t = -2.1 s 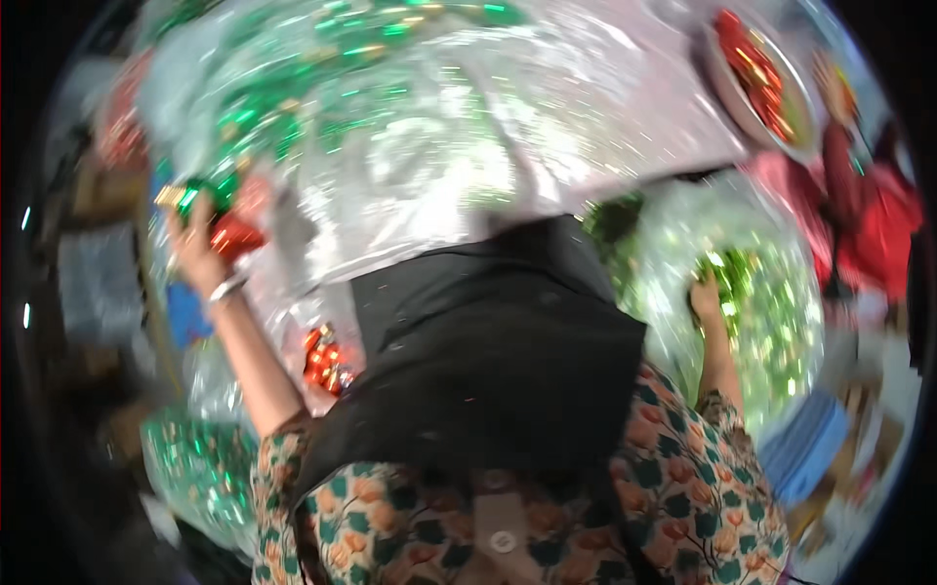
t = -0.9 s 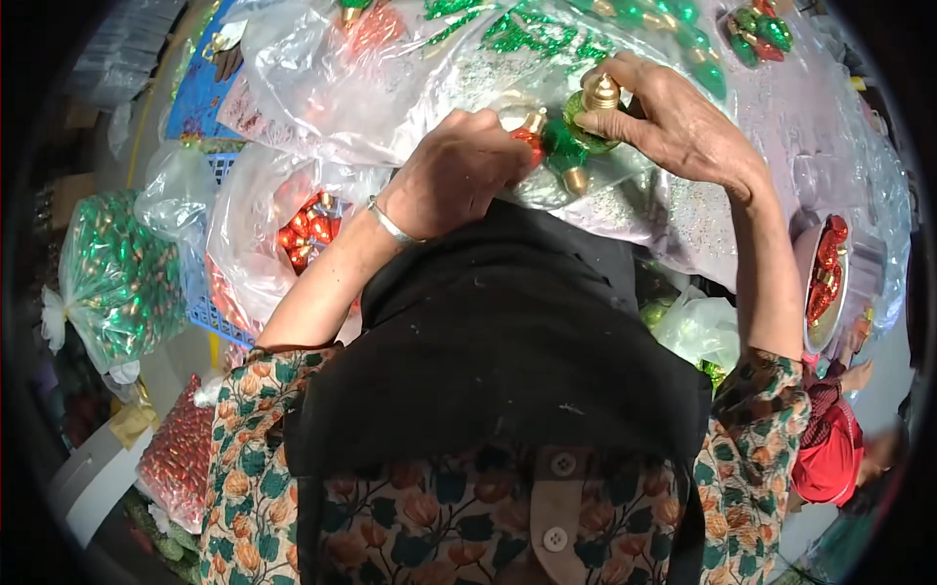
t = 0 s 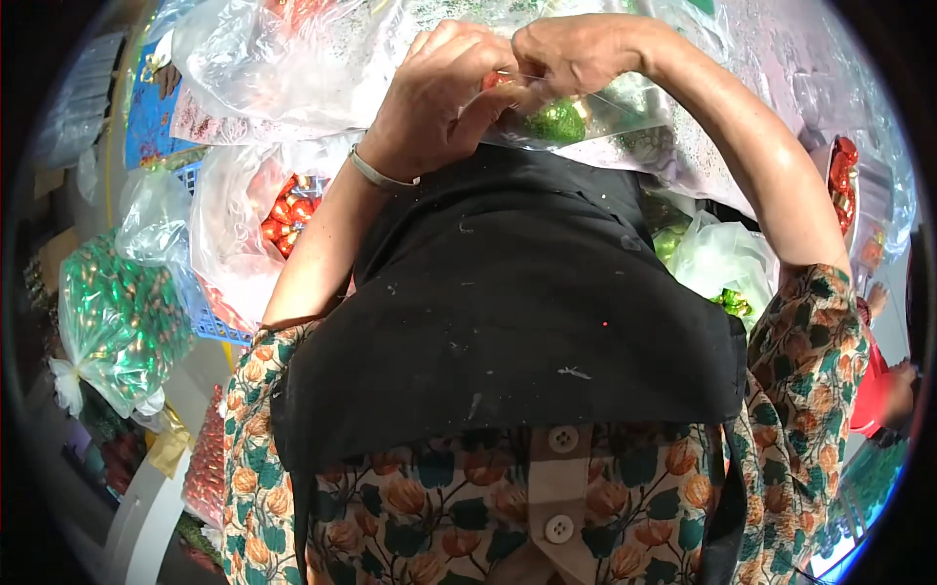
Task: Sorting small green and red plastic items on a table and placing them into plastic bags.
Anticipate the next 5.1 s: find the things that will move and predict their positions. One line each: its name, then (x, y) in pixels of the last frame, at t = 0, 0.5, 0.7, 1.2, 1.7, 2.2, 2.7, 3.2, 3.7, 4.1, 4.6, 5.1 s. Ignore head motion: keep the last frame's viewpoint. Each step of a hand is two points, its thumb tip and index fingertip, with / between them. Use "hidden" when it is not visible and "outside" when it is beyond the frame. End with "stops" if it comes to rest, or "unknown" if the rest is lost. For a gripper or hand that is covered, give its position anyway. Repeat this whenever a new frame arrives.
clear plastic tub: (539, 105) (542, 97) (514, 85) (478, 63) (478, 63) (478, 63) (478, 63) (478, 73) (437, 110) (496, 104) (474, 66) (498, 78)
red glitter bulb ornament: (493, 82) (473, 67) (466, 61) (466, 61) (466, 61) (466, 61) (466, 61) (466, 61) hidden hidden hidden hidden
red glitter bulb ornament: hidden hidden hidden hidden hidden hidden (279, 221) (481, 47) (489, 98) (498, 119) (434, 61) (503, 112)
lime glitter bulb ornament: hidden hidden hidden hidden hidden (754, 268) (659, 93) (574, 118) (518, 117) (551, 87) outside (475, 23)
left hand: (514, 88)/(513, 73) (518, 94)/(531, 79) (471, 76)/(485, 55) (379, 51)/(372, 27) (301, 246)/(293, 245) (322, 199)/(306, 219) (280, 215)/(273, 212) (516, 37)/(479, 3) (482, 113)/(468, 97) (471, 145)/(473, 131) (476, 121)/(502, 114) (464, 115)/(485, 112)
right hand: (540, 117)/(537, 101) (506, 102)/(500, 93) (564, 66)/(563, 55) (744, 245)/(740, 240) (726, 222)/(728, 213) (759, 277)/(762, 246) (616, 107)/(609, 47) (569, 133)/(541, 78) (506, 131)/(505, 75) (523, 85)/(513, 42) (439, 19)/outside (444, 20)/(458, 12)

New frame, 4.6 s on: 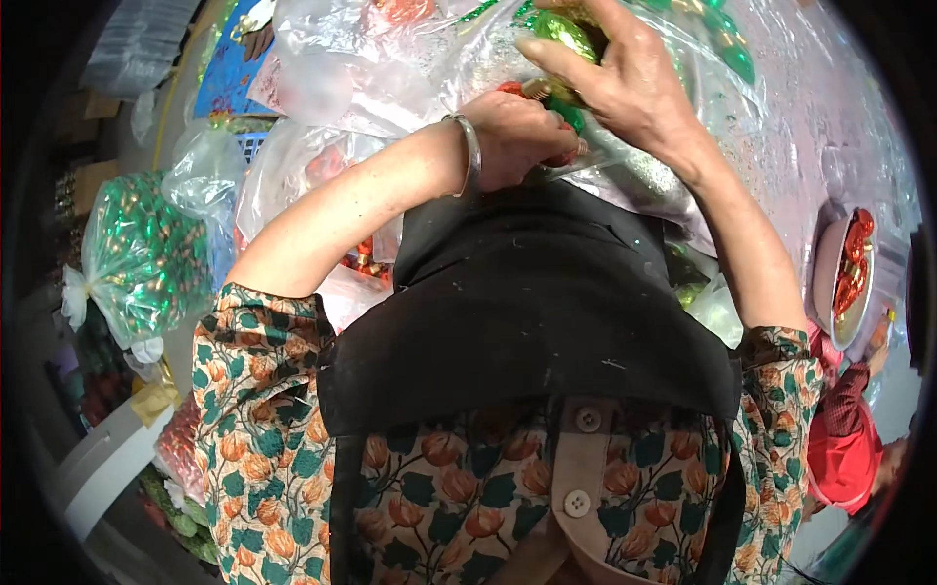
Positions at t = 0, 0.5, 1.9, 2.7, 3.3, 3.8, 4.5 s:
clear plastic tub: (545, 105) (564, 121) (559, 126) (567, 142) (567, 142) (567, 142) (574, 68)
red glitter bulb ornament: (512, 92) (564, 153) stops
lime glitter bulb ornament: (564, 41) (556, 65) (601, 111) stops
large clear plastic bag: (527, 44) (527, 44) outside outside (523, 32) (532, 15) (532, 15)
pile of green bulb ornaments: (703, 22) (703, 22) (703, 22) (703, 22) outside (547, 8) outside
left hand: (540, 153)/(564, 152) (531, 146)/(549, 148) (548, 139)/(594, 107) (511, 1)/outside outside outside (541, 54)/(541, 27)
right hand: (534, 54)/(533, 12) (534, 56)/(546, 52) (665, 48)/(655, 35) (691, 10)/(688, 5) outside outside (568, 4)/outside

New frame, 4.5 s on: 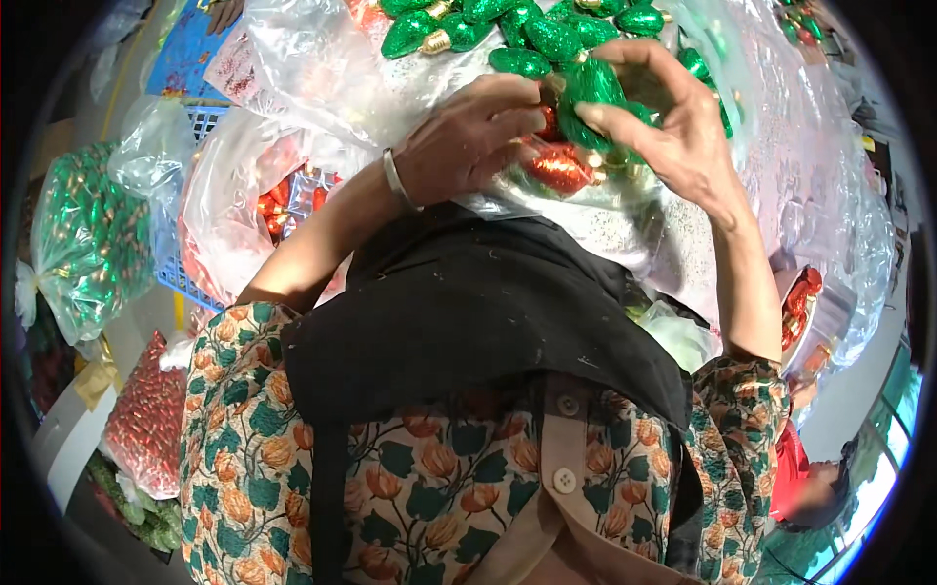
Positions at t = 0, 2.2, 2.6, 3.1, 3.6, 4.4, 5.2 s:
clear plastic tub: (568, 149) (549, 100) (525, 106) stops
green glitter bulb ornament: (590, 99) hidden (496, 73) stops
red glitter bulb ornament: hidden hidden hidden hidden (266, 162) (522, 35) (531, 35)
green glitter bulb ornament: hidden hidden hidden hidden (528, 45) (583, 38) (562, 12)
lime glitter bulb ornament: hidden hidden (739, 351) (713, 261) (589, 61) (662, 125) hidden
left hand: (528, 154)/(542, 115) (554, 132)/(555, 58) (447, 36)/outside (343, 217)/(331, 214) (291, 170)/(259, 151) (533, 52)/(565, 22) (524, 65)/(548, 34)
right hand: (591, 110)/(601, 55) (630, 366)/(635, 359) (749, 307)/(745, 312) (679, 76)/(695, 68) (611, 58)/(639, 47) (628, 94)/(641, 79) (613, 67)/(601, 58)

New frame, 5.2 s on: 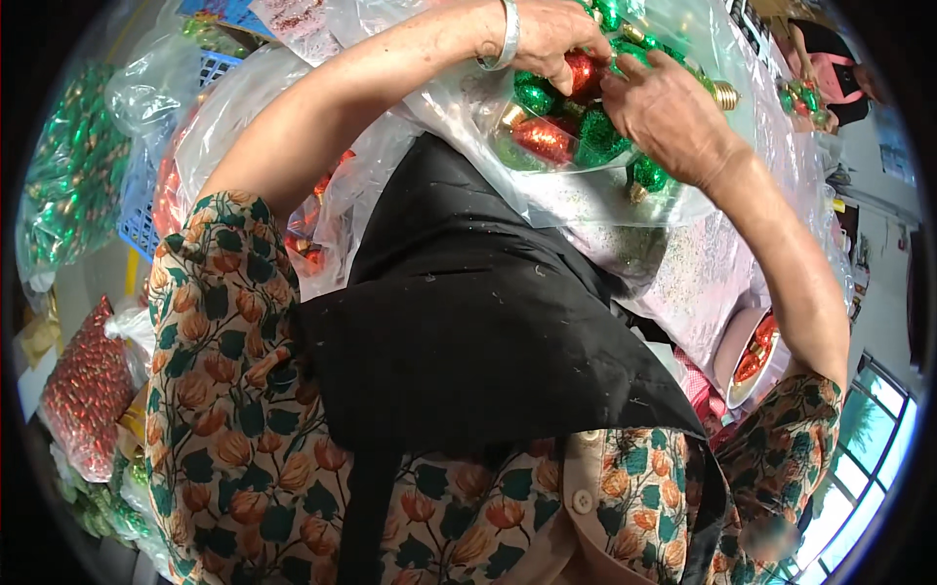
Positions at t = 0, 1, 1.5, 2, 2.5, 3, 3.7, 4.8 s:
clear plastic tub: (556, 126) (556, 126) (567, 134) (628, 171) (782, 189) (774, 109) stops
red glitter bulb ornament: (543, 140) (543, 140) (659, 154) (737, 173) (786, 191) (784, 123) (784, 123) hidden
red glitter bulb ornament: (581, 75) (586, 73) (588, 72) (691, 138) (817, 189) (797, 101) (797, 101) hidden
green glitter bulb ornament: (627, 66) hidden hidden (727, 188) (823, 211) (805, 126) (805, 126) hidden
lime glitter bulb ornament: hidden (579, 118) (584, 113) (669, 183) (811, 183) (794, 110) (794, 110) hidden
clear plastic tub: hidden hidden hidden hidden hidden (765, 257) (749, 260) (615, 180)
left hand: (566, 97)/(590, 78) (569, 84)/(578, 68) (587, 79)/(610, 56) (642, 127)/(699, 104) (490, 58)/(502, 42) (546, 57)/(549, 49) (519, 93)/(515, 87) (283, 201)/(283, 206)
right hand: (638, 119)/(628, 109) (552, 70)/(560, 38) (592, 133)/(608, 111) (660, 233)/(667, 220) (796, 190)/(797, 198) (792, 235)/(807, 247) (787, 252)/(793, 254) (776, 253)/(781, 249)

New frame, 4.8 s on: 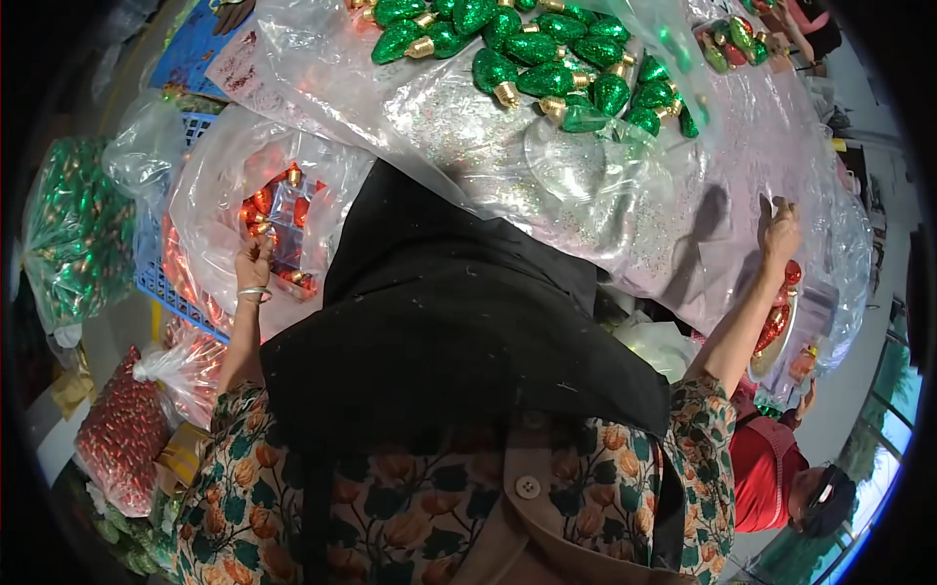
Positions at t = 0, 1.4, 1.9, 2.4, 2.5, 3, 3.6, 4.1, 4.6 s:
clear plastic tub: (583, 158) (573, 145) (561, 147) (561, 147) (561, 147) (561, 147) (561, 147) (562, 160) (551, 166)
red glitter bulb ornament: hidden hidden hidden (268, 209) (249, 176) (303, 151) (638, 100) (550, 149) (543, 161)
lime glitter bulb ornament: hidden hidden hidden hidden hidden hidden (655, 163) (579, 192) (579, 192)
left hand: (268, 239)/(270, 244) (529, 176)/(522, 163) (306, 226)/(297, 215) (271, 192)/(271, 192) (255, 170)/(252, 163) (497, 70)/(520, 60) (725, 140)/(704, 65) (542, 162)/(546, 130) (519, 180)/(523, 167)
right hand: (771, 201)/(776, 195) (713, 248)/(749, 256) (695, 256)/(716, 237) (712, 390)/(735, 386) (696, 388)/(718, 385) (639, 404)/(653, 403) (641, 181)/(696, 147) (618, 215)/(631, 200) (592, 160)/(581, 135)

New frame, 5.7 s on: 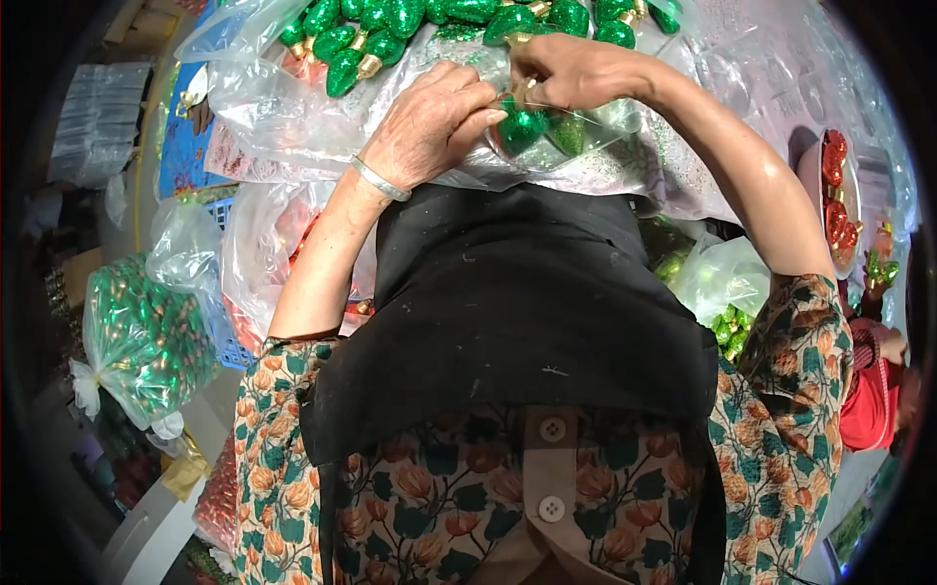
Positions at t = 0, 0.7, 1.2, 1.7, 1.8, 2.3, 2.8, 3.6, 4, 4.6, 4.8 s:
clear plastic tub: (534, 110) (529, 111) (542, 103) (552, 99) (553, 100) (548, 108) (551, 97) (509, 90) stops
red glitter bulb ornament: hidden (511, 96) hidden hidden hidden hidden hidden (490, 81) stops
left hand: (491, 114)/(475, 105) (504, 126)/(494, 120) (511, 123)/(504, 114) (514, 117)/(508, 107) (517, 118)/(514, 108) (515, 104)/(511, 93) (536, 97)/(537, 83) (404, 107)/(406, 96) (309, 80)/(308, 60) (362, 277)/(357, 274) (383, 264)/(379, 260)
right hand: (526, 96)/(537, 89) (538, 144)/(510, 119) (537, 95)/(529, 90) (537, 91)/(527, 83) (533, 94)/(523, 85) (545, 109)/(540, 100) (551, 86)/(541, 57) (825, 299)/(819, 297) (703, 319)/(706, 323) (608, 65)/(597, 32) (561, 53)/(562, 11)

